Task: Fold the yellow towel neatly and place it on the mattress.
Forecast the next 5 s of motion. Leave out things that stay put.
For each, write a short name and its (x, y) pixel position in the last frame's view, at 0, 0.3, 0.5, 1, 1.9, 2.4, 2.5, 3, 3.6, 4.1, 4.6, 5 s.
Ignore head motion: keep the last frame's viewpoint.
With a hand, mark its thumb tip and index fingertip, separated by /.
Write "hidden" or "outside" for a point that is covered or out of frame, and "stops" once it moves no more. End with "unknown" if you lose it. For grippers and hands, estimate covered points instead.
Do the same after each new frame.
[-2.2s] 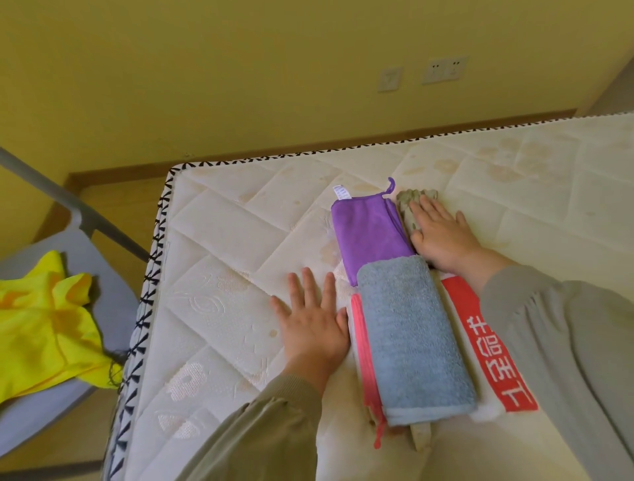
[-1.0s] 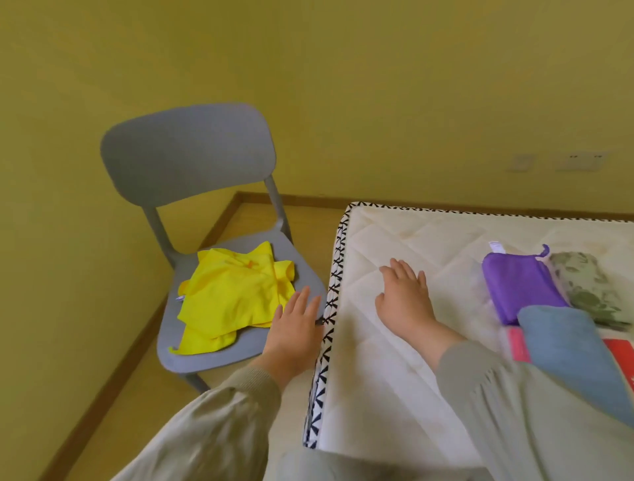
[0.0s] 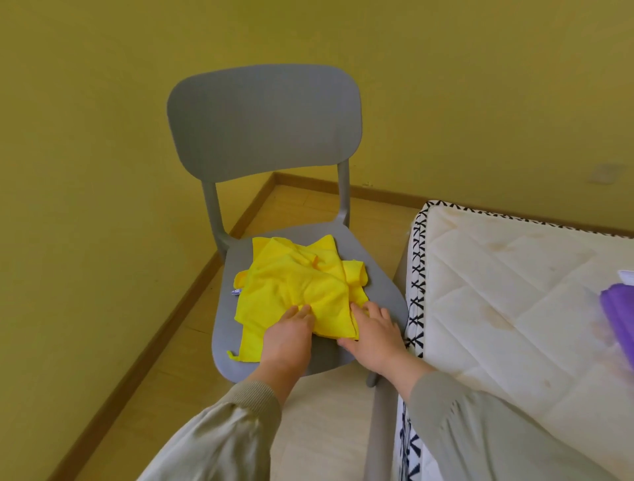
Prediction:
yellow towel: (297, 288) (322, 281) (336, 280) (476, 330) (509, 367) (495, 337) (441, 364) (557, 439) (453, 364) (406, 342) (532, 343) (503, 308)
left hand: (304, 325)/(312, 313) (304, 235)/(310, 238) (332, 157)/(343, 164) unknown
right hand: (337, 335)/(351, 299) (340, 298)/(372, 245) (355, 233)/(394, 165) unknown

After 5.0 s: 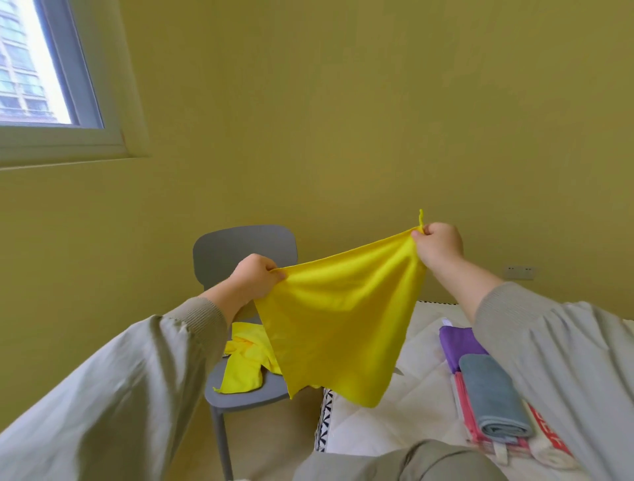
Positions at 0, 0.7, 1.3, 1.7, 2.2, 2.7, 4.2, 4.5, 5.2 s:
yellow towel: (337, 317) (368, 352) (369, 357) (368, 366) (367, 368) (372, 365) (378, 381) stops
left hand: (283, 269)/(278, 277) (313, 269)/(314, 280) (318, 310)/(326, 316) (316, 379)/(325, 373) (313, 385)/(312, 383) (324, 383)/(321, 378) (358, 367)/(346, 349) (371, 385)/(368, 366) (362, 392)/(355, 369)
right hand: (415, 232)/(415, 242) (425, 269)/(424, 277) (418, 315)/(413, 320) (427, 389)/(418, 382) (427, 397)/(428, 393) (432, 386)/(434, 386) (403, 373)/(412, 358) (378, 383)/(383, 365) (426, 389)/(441, 385)

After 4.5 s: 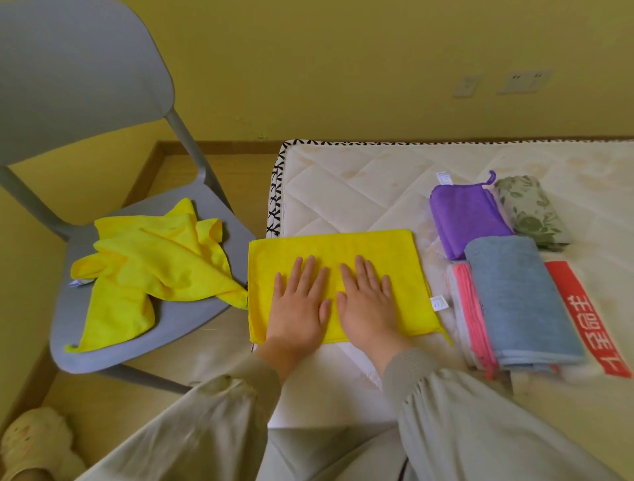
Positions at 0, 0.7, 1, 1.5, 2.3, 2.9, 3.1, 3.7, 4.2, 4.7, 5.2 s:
yellow towel: (339, 285) (337, 287) (329, 286) (326, 278) (265, 329) hidden hidden hidden hidden hidden hidden
left hand: (328, 296)/(323, 266) (314, 310)/(303, 275) (315, 310)/(305, 276) (305, 259)/(294, 228) outside unknown
right hand: (339, 289)/(345, 260) (410, 289)/(431, 279) (396, 274)/(400, 278) (355, 234)/(336, 216) unknown

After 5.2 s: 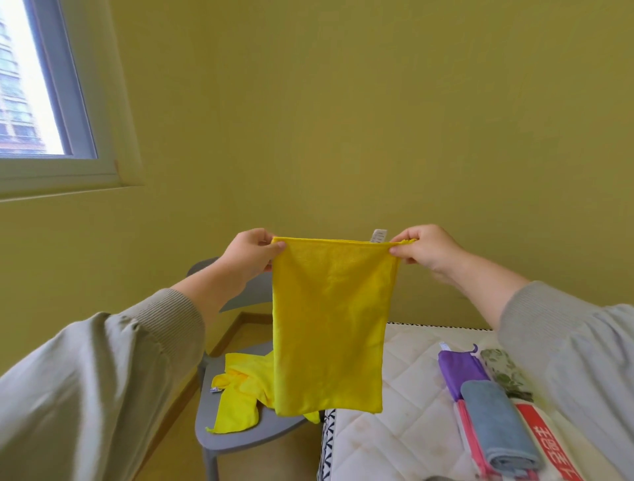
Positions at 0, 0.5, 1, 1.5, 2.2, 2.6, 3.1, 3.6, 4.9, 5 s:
yellow towel: (331, 325) (374, 370) (370, 380) (367, 382) (369, 410) (369, 414) (365, 412) (370, 417) stops
left hand: (284, 243)/(283, 247) (322, 292)/(321, 297) (329, 338)/(330, 337) (335, 346)/(338, 347) (333, 426)/(338, 420) (332, 438)/(339, 435) (332, 444)/(340, 440) (330, 399)/(330, 386) (352, 407)/(351, 388) (356, 414)/(351, 393)
right hand: (389, 253)/(388, 249) (413, 297)/(412, 299) (404, 341)/(407, 347) (396, 340)/(391, 342) (414, 431)/(409, 422) (413, 430)/(411, 435) (367, 394)/(369, 376) (365, 420)/(377, 399) (371, 407)/(370, 385) (365, 412)/(364, 393)

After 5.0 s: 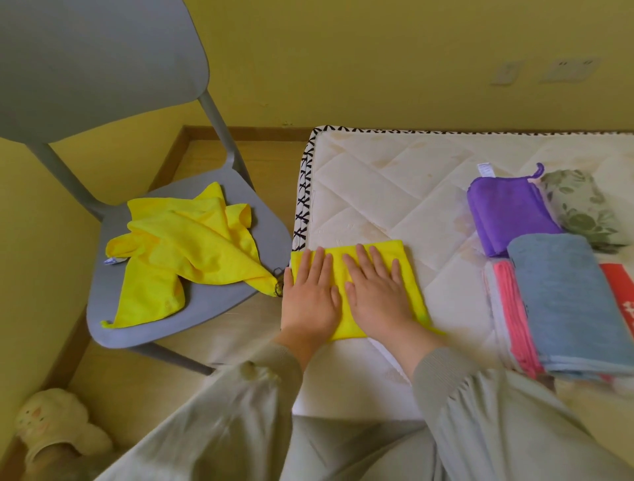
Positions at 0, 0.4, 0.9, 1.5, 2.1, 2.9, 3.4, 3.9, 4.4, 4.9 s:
yellow towel: (352, 291) (352, 291) (359, 290) (365, 288) (355, 343) (359, 315) (360, 312) (367, 299) (367, 317) (366, 324)
left hand: (333, 282)/(326, 251) (335, 277)/(321, 247) (356, 307)/(349, 270) (349, 263)/(314, 189) (336, 262)/(341, 251) (311, 284)/(308, 286) (323, 291)/(316, 283) (318, 288)/(328, 285) (327, 296)/(308, 287) (319, 322)/(309, 274)
right hand: (348, 278)/(347, 249) (389, 276)/(405, 250) (398, 273)/(407, 291) (377, 256)/(369, 253) (415, 310)/(402, 295) (413, 269)/(420, 293) (393, 304)/(394, 299) (406, 298)/(396, 287) (402, 295)/(402, 302) (404, 322)/(413, 313)

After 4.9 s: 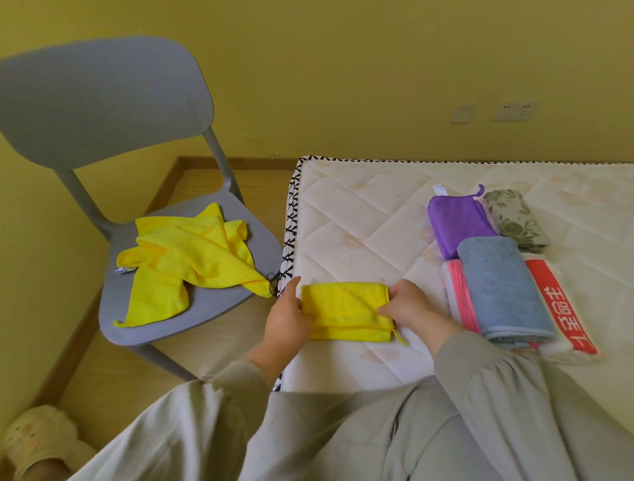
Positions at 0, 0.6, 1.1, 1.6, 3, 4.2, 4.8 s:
yellow towel: (346, 311) (343, 311) (344, 312) (344, 309) (357, 310) (458, 203) (459, 205)
left hand: (307, 314)/(298, 275) (315, 342)/(316, 338) (323, 329)/(321, 324) (318, 298)/(319, 304) (339, 310)/(329, 275) (392, 274)/(383, 248) (393, 273)/(384, 247)
right hand: (378, 312)/(385, 306) (379, 318)/(366, 324) (367, 329)/(365, 322) (368, 291)/(368, 299) (362, 299)/(359, 297) (474, 222)/(465, 216) (446, 237)/(458, 228)

